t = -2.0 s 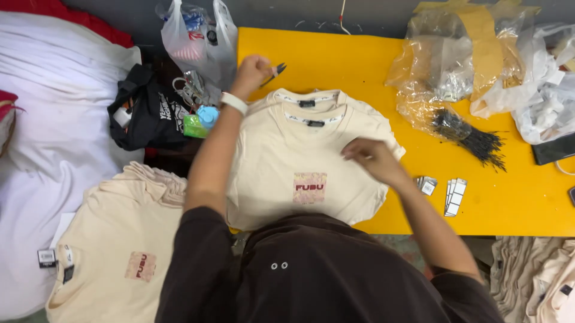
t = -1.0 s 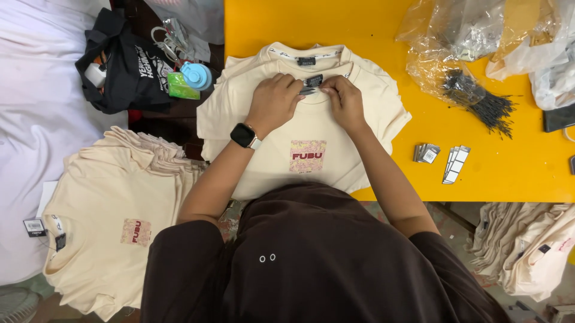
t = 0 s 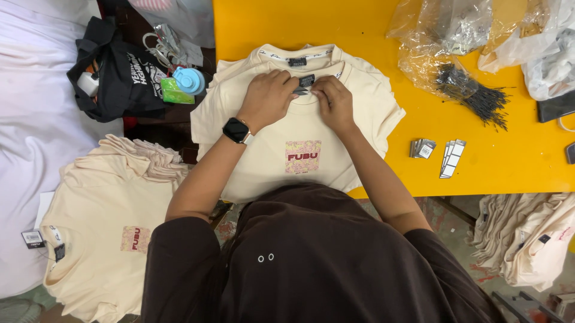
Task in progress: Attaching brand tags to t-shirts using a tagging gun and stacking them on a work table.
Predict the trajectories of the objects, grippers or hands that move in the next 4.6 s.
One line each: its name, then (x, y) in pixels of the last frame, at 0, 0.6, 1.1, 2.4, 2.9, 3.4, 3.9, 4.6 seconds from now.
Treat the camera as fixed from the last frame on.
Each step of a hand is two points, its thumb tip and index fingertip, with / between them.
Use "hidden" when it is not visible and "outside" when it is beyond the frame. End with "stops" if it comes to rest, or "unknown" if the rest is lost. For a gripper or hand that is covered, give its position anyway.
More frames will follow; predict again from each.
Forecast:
black thread snips: (299, 91) (245, 23) (252, 22) stops
small barcode tag: (426, 150) (426, 150) (426, 150) (423, 155) (447, 165) (459, 158) (450, 148) (446, 154)
long white hang tag: (454, 159) (454, 159) (454, 159) (468, 162) (474, 158) (462, 164) (453, 160) (447, 170)
black tag string: hidden hidden hidden hidden hidden hidden (484, 124) (534, 127)
left hand: (296, 94)/(296, 86) (250, 32)/(244, 27) (234, 5)/(233, 10) (422, 152)/(421, 147) (446, 161)/(444, 156) (458, 155)/(459, 149) (449, 142)/(454, 133) (445, 149)/(450, 140)
right hand: (312, 89)/(312, 91) (356, 106)/(351, 116) (420, 159)/(415, 165) (461, 157)/(475, 144) (474, 150)/(482, 144) (477, 147)/(474, 143) (477, 124)/(488, 127) (547, 115)/(551, 119)

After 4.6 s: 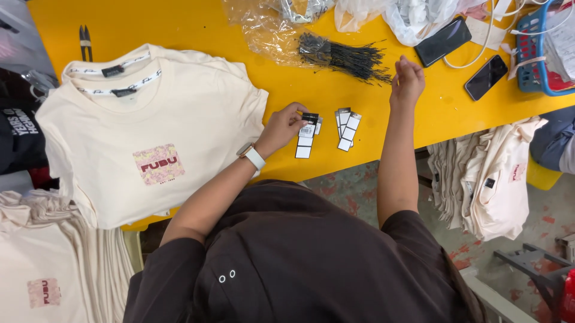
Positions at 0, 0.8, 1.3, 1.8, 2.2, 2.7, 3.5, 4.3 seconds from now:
small barcode tag: (308, 127) (243, 127) (185, 152) (159, 145) (143, 141) (138, 135) stops
long white hang tag: (305, 143) (238, 153) (177, 169) (96, 166) (133, 160) (134, 156) stops
black tag string: (395, 76) (252, 119) (187, 142) (160, 155) (157, 106) (136, 105) (132, 101) (130, 101)
left hand: (305, 122)/(307, 112) (235, 124)/(235, 116) (180, 149)/(182, 142) (151, 168)/(154, 168) (138, 137)/(135, 130) (123, 114)/(124, 112) (122, 103)/(126, 104) (121, 98)/(123, 101)
right hand: (401, 61)/(406, 64) (257, 118)/(254, 119) (192, 142)/(189, 146) (179, 149)/(174, 144) (165, 75)/(168, 75) (154, 97)/(155, 86) (146, 102)/(142, 91) (148, 101)/(141, 89)

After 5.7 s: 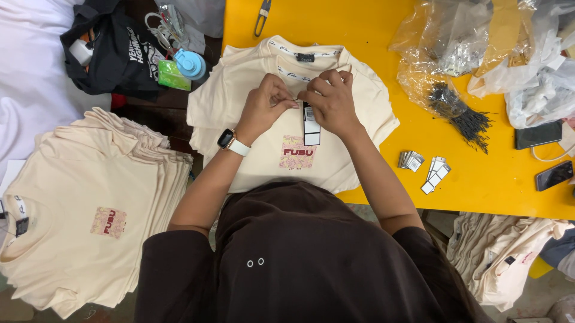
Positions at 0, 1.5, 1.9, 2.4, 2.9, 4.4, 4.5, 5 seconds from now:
cream FUBU t-shirt: (296, 132) (296, 132) (296, 132) (297, 136) (296, 134) (255, 192) (255, 171) (204, 280)
small barcode tag: (310, 114) (312, 113) (313, 116) (314, 104) (314, 104) (345, 206) hidden hidden
black tag string: (297, 100) (297, 100) (297, 100) (309, 93) hidden hidden hidden hidden
left hand: (297, 103)/(285, 89) (295, 105)/(288, 94) (299, 103)/(288, 94) (208, 115)/(205, 116) (226, 170)/(217, 169) outside (139, 291)/(153, 294) outside
right hand: (306, 92)/(301, 99) (303, 91)/(303, 99) (304, 91)/(299, 100) (372, 171)/(379, 176) (364, 181)/(362, 176) (414, 120)/(421, 102) (359, 150)/(369, 135) (309, 203)/(299, 200)

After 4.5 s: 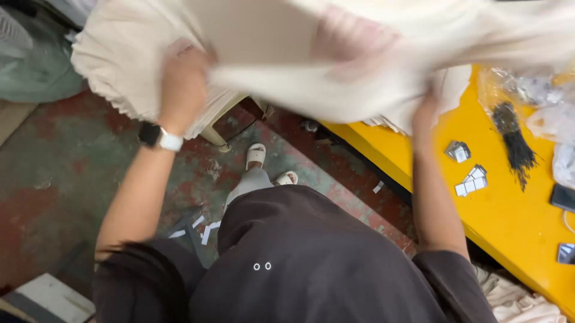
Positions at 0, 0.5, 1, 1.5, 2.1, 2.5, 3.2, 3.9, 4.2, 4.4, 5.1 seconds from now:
cream FUBU t-shirt: (346, 49) (252, 105) (246, 168) (188, 71) outside (176, 40) stops
small barcode tag: hidden hidden hidden hidden hidden hidden hidden (451, 161) (454, 161) (448, 160) (499, 151)
long white hang tag: hidden hidden hidden hidden hidden hidden hidden (463, 194) (463, 194) (459, 196) (459, 163)
left hand: (205, 64)/(210, 79) (88, 113)/(90, 104) (150, 212)/(149, 199) (27, 87)/(24, 89) (96, 102)/(97, 100) (179, 111)/(166, 99) (319, 73)/(328, 67) (425, 136)/(432, 136) (455, 162)/(464, 150) (452, 159)/(450, 155) (500, 150)/(511, 142)
right hand: (433, 88)/(438, 95) (393, 74)/(389, 62) (337, 122)/(327, 120) outside outside outside (371, 74)/(291, 67) (450, 163)/(463, 166) (460, 164)/(463, 163) (477, 187)/(495, 187) (535, 172)/(542, 166)

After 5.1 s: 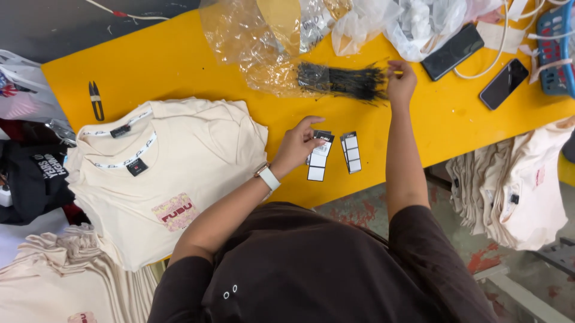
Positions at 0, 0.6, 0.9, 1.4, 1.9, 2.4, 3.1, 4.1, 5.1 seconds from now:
small barcode tag: (322, 144) (295, 147) (278, 157) (240, 190) (198, 218) hidden hidden (165, 199) (178, 180)
long white hang tag: (317, 162) (295, 165) (284, 173) (248, 199) (206, 220) (168, 222) (123, 225) (157, 213) (164, 200)
black tag string: (388, 74) (412, 50) (413, 23) (260, 168) (203, 217) (172, 218) (173, 200) (146, 169) (114, 179)
left hand: (322, 142)/(322, 125) (294, 144)/(293, 134) (276, 157)/(272, 145) (234, 186)/(233, 179) (190, 220)/(193, 211) (159, 226)/(164, 220) (154, 220)/(156, 221) (135, 171)/(136, 174) (190, 191)/(192, 194)
right hand: (389, 71)/(388, 62) (411, 44)/(416, 36) (416, 20)/(426, 16) (263, 167)/(262, 165) (203, 217)/(198, 221) (177, 218)/(171, 215) (181, 182)/(177, 180) (148, 167)/(139, 162) (125, 180)/(108, 178)

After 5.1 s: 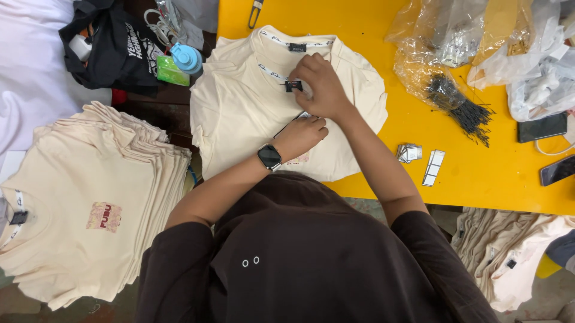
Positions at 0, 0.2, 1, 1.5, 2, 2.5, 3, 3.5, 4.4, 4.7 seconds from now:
cream FUBU t-shirt: (287, 126) (287, 126) (287, 126) (287, 126) (285, 130) (284, 133) (273, 244) (184, 283) outside outside
small barcode tag: (305, 118) (302, 116) (290, 108) (288, 115) (295, 107) (295, 107) hidden hidden hidden hidden
long white hang tag: (286, 129) (296, 118) (282, 126) (278, 129) (284, 125) (284, 125) hidden hidden hidden hidden
black tag string: (289, 85) (280, 85) (290, 89) (282, 99) (293, 94) (293, 94) hidden hidden hidden hidden
left hand: (312, 133)/(315, 136) (313, 130)/(317, 135) (289, 94)/(294, 95) (287, 101)/(290, 101) (183, 119)/(182, 122) (207, 160)/(201, 160) (87, 261)/(44, 291) outside outside outside
right hand: (300, 92)/(291, 81) (282, 84)/(280, 83) (292, 86)/(285, 81) (281, 95)/(271, 96) (366, 154)/(370, 156) (375, 158)/(378, 163) (456, 172)/(454, 168) unknown

